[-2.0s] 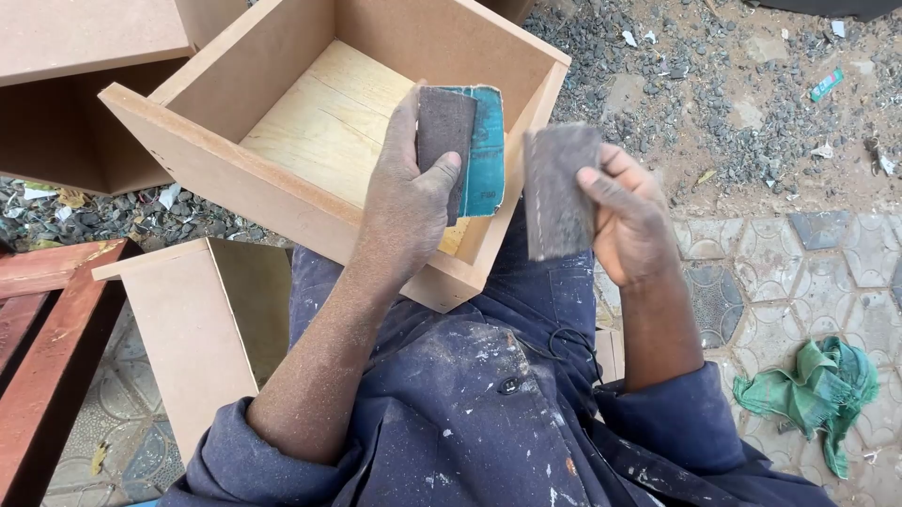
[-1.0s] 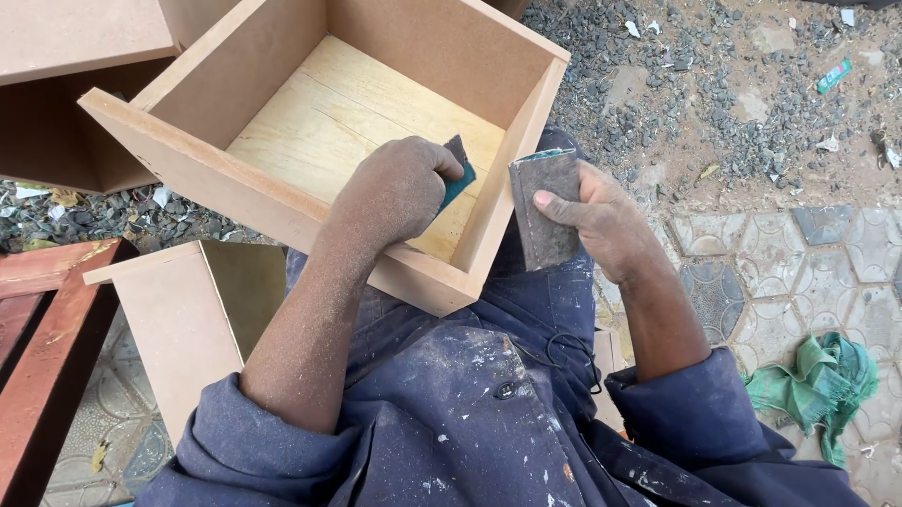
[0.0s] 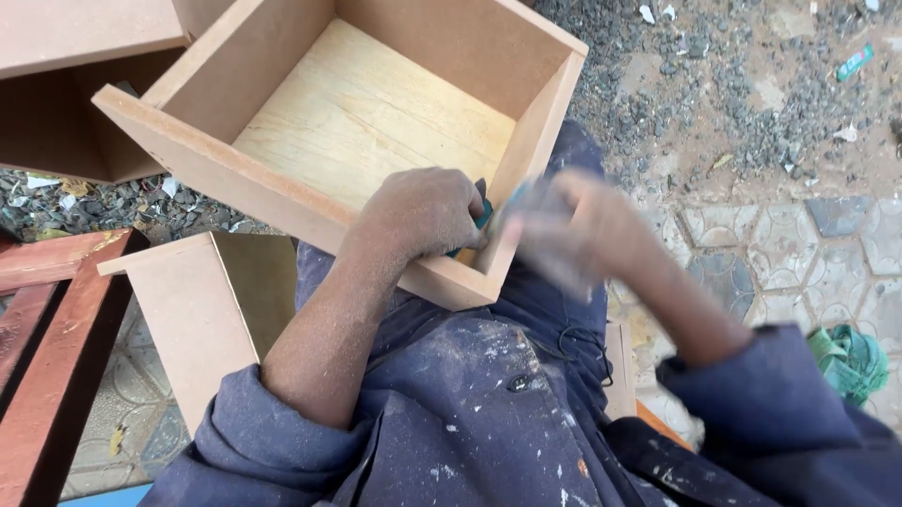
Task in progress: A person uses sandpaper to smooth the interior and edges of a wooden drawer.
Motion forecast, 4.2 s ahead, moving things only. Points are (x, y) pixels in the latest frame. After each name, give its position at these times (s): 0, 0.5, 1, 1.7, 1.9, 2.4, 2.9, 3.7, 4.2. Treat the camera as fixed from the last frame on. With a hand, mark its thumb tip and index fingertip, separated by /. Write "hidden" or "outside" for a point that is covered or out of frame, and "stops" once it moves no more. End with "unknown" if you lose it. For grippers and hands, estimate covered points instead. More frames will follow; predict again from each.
folded teal-backed sandpaper: (481, 208) (481, 204) (463, 158) (456, 148) (458, 147) (456, 154) (462, 158) (486, 172) (488, 170)
folded gray sandpaper: (543, 232) (565, 173) (561, 119) (514, 243) (546, 143) (543, 116) (549, 123) (594, 138) (592, 145)
left hand: (480, 236)/(484, 217) (478, 234)/(482, 213) (473, 175)/(455, 193) (452, 163)/(456, 179) (451, 164)/(455, 177) (455, 155)/(455, 162) (461, 164)/(462, 172) (505, 190)/(497, 179) (508, 192)/(496, 181)
right hand: (509, 227)/(548, 220) (526, 165)/(559, 175) (585, 140)/(540, 108) (529, 254)/(486, 233) (556, 153)/(516, 150) (556, 115)/(514, 124) (568, 143)/(535, 116) (593, 126)/(625, 100) (597, 127)/(625, 110)

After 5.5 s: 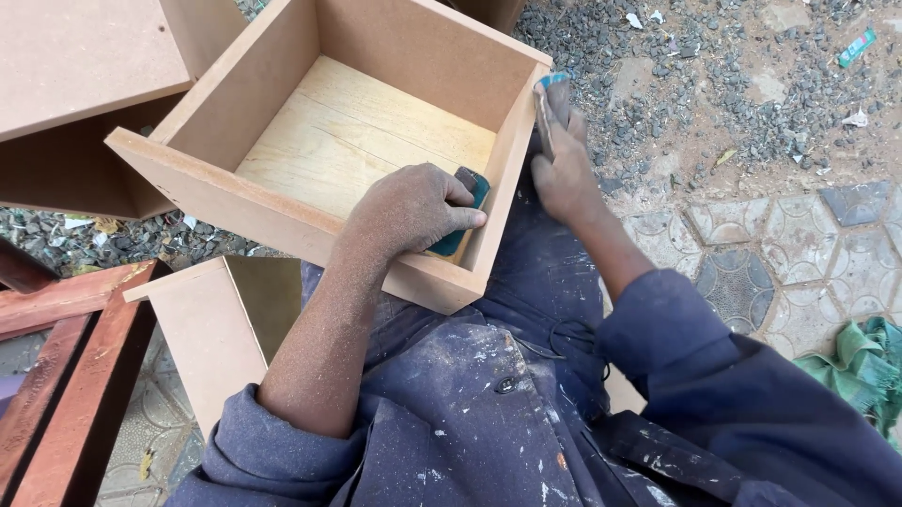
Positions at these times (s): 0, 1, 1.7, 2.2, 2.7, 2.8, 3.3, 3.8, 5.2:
folded teal-backed sandpaper: (471, 193) (455, 188) (461, 190) (464, 192) (458, 187) (457, 184) (463, 182) (460, 183) (432, 136)
folded gray sandpaper: (551, 110) (527, 136) (509, 231) (524, 127) (496, 157) (532, 74) (534, 104) (490, 238) (517, 127)
left hand: (484, 215)/(476, 201) (480, 232)/(458, 210) (481, 235)/(444, 238) (483, 232)/(463, 205) (478, 230)/(457, 207) (479, 225)/(457, 205) (478, 228)/(457, 199) (472, 227)/(457, 203) (447, 148)/(423, 195)
right hand: (538, 163)/(534, 91) (525, 170)/(503, 152) (512, 245)/(483, 239) (544, 139)/(506, 142) (509, 166)/(498, 194) (553, 102)/(536, 97) (542, 141)/(525, 85) (506, 284)/(472, 211) (550, 142)/(497, 139)

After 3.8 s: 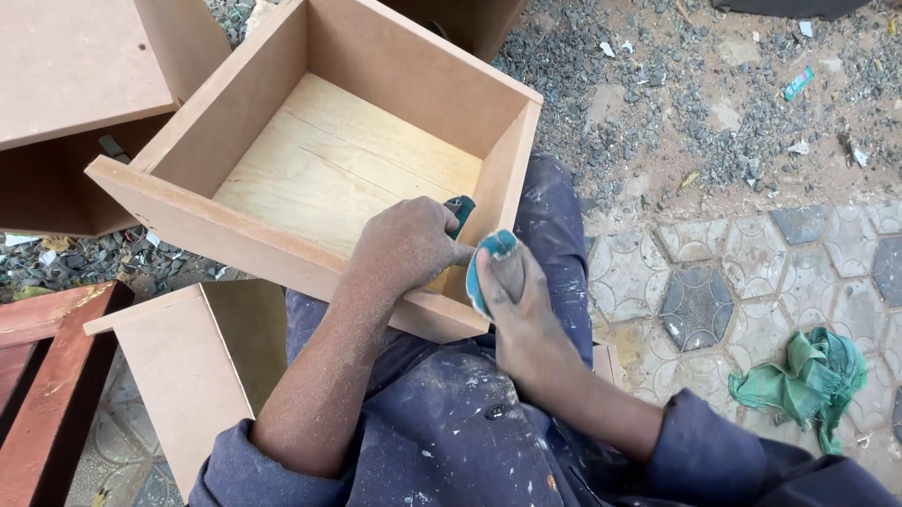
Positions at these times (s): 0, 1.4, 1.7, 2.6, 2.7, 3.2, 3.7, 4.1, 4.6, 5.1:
wooden drawer: (328, 165) (338, 184) (338, 175) (361, 188) (361, 188) (383, 186) (376, 183) (374, 179) (419, 153) (439, 140)
folded teal-backed sandpaper: (459, 213) (434, 168) (434, 166) (427, 171) (411, 165) (360, 212) (357, 275) (351, 262) (455, 283) (482, 271)
folded gray sandpaper: (495, 272) (513, 157) (536, 137) (516, 270) (483, 280) (476, 271) (475, 260) (492, 236) (646, 156) (621, 248)
left hand: (473, 258)/(455, 232) (448, 179)/(424, 226) (447, 176)/(430, 225) (410, 165)/(347, 91) (388, 154)/(361, 91) (365, 116)/(395, 106) (401, 199)/(347, 234) (350, 160)/(323, 229) (504, 193)/(443, 228) (584, 243)/(530, 236)
right hand: (509, 316)/(478, 246) (545, 172)/(494, 168) (547, 189)/(523, 129) (500, 306)/(533, 252) (464, 319)/(510, 285) (460, 307)/(507, 271) (457, 300)/(510, 258) (478, 271)/(526, 227) (639, 179)/(658, 144) (615, 275)/(628, 240)

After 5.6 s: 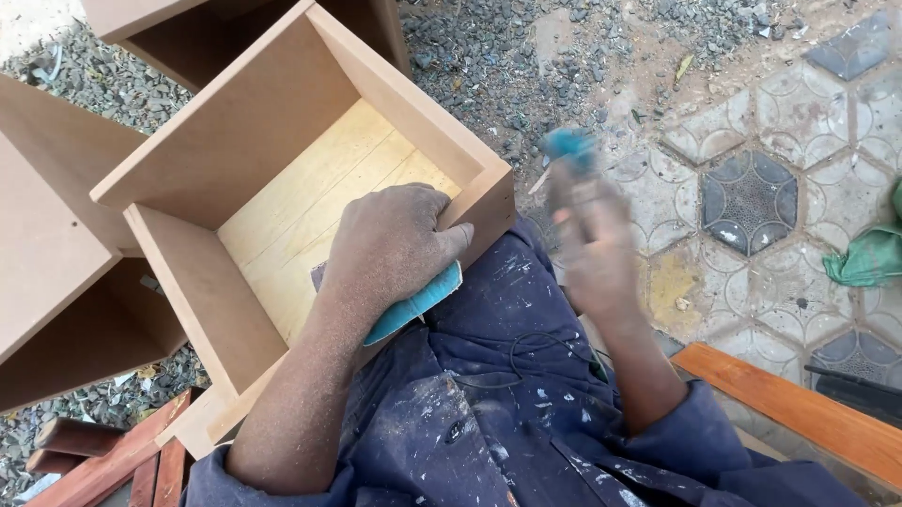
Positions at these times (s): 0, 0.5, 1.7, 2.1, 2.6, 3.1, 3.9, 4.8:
folded teal-backed sandpaper: (409, 304) (417, 306) (434, 284) (437, 284) (441, 283) (442, 281) (447, 282) (438, 283)
folded gray sandpaper: (569, 166) (521, 209) (525, 202) (527, 184) (527, 182) (514, 216) (524, 173) (515, 155)
left hand: (466, 223)/(441, 239) (473, 222)/(453, 240) (468, 207)/(452, 220) (471, 210)/(455, 222) (473, 213)/(459, 207) (473, 204)/(454, 211) (474, 205)/(453, 217) (470, 210)/(439, 232)
right hand: (562, 205)/(571, 186) (525, 231)/(514, 218) (518, 216)/(517, 224) (527, 198)/(527, 214) (524, 190)/(523, 218) (502, 231)/(503, 213) (515, 211)/(512, 187) (529, 171)/(525, 172)

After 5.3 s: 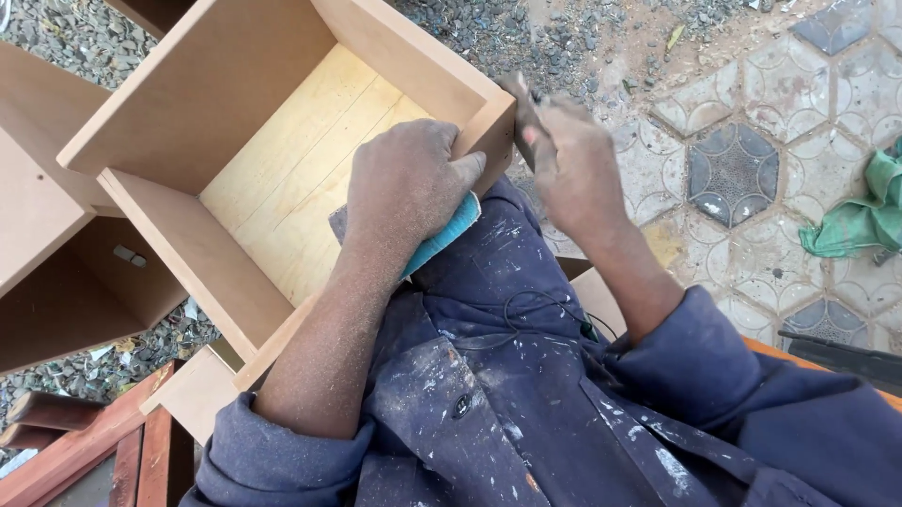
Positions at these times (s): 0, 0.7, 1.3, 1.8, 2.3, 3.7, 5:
wooden drawer: (285, 158) (295, 141) (309, 140) (292, 144) (278, 147) stops
folded gray sandpaper: (526, 113) (521, 157) (523, 163) (521, 86) (526, 123) (530, 112) (530, 129)
left hand: (472, 157)/(438, 179) (475, 147)/(455, 169) (483, 139)/(454, 163) (474, 143)/(455, 156) (474, 146)/(455, 156) (476, 158)/(455, 175) (473, 154)/(442, 178)
right hand: (533, 128)/(527, 137) (530, 166)/(529, 178) (524, 180)/(523, 175) (525, 114)/(509, 83) (524, 135)/(509, 121) (522, 125)/(515, 124) (515, 133)/(514, 142)

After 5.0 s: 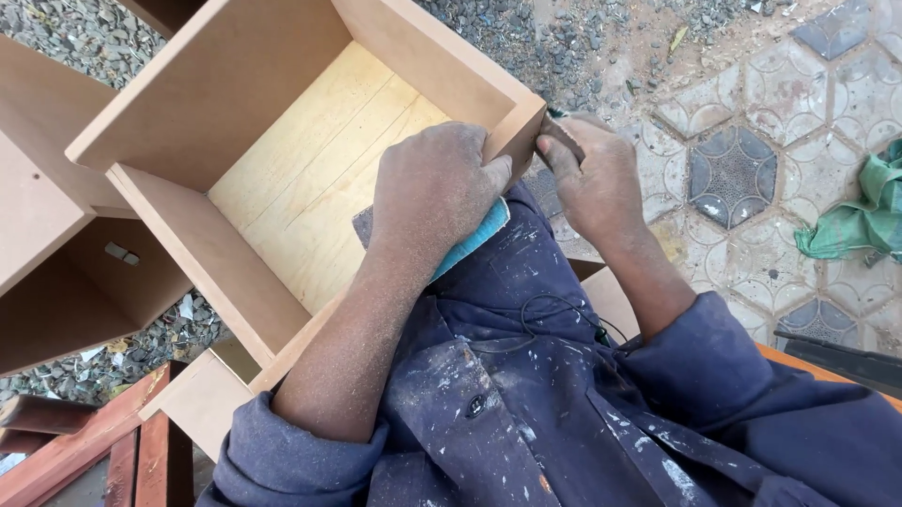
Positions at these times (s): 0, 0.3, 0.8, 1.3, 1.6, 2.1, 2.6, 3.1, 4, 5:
folded gray sandpaper: (560, 134) (559, 105) (548, 138) (548, 131) (546, 148) (533, 152) (548, 96) (547, 96) (549, 157) (548, 146)
left hand: (501, 158)/(467, 182) (505, 158)/(469, 178) (510, 157)/(482, 175) (497, 149)/(478, 165) (500, 155)/(481, 168) (500, 150)/(479, 160) (495, 150)/(468, 171) (495, 155)/(468, 171) (500, 153)/(481, 153) (496, 153)/(479, 157)
right hand: (544, 138)/(542, 146) (552, 113)/(558, 125) (545, 144)/(548, 160) (521, 162)/(536, 113) (526, 195)/(550, 137) (530, 202)/(523, 119) (562, 143)/(530, 58) (561, 160)/(523, 65) (539, 175)/(533, 139) (542, 160)/(533, 136)

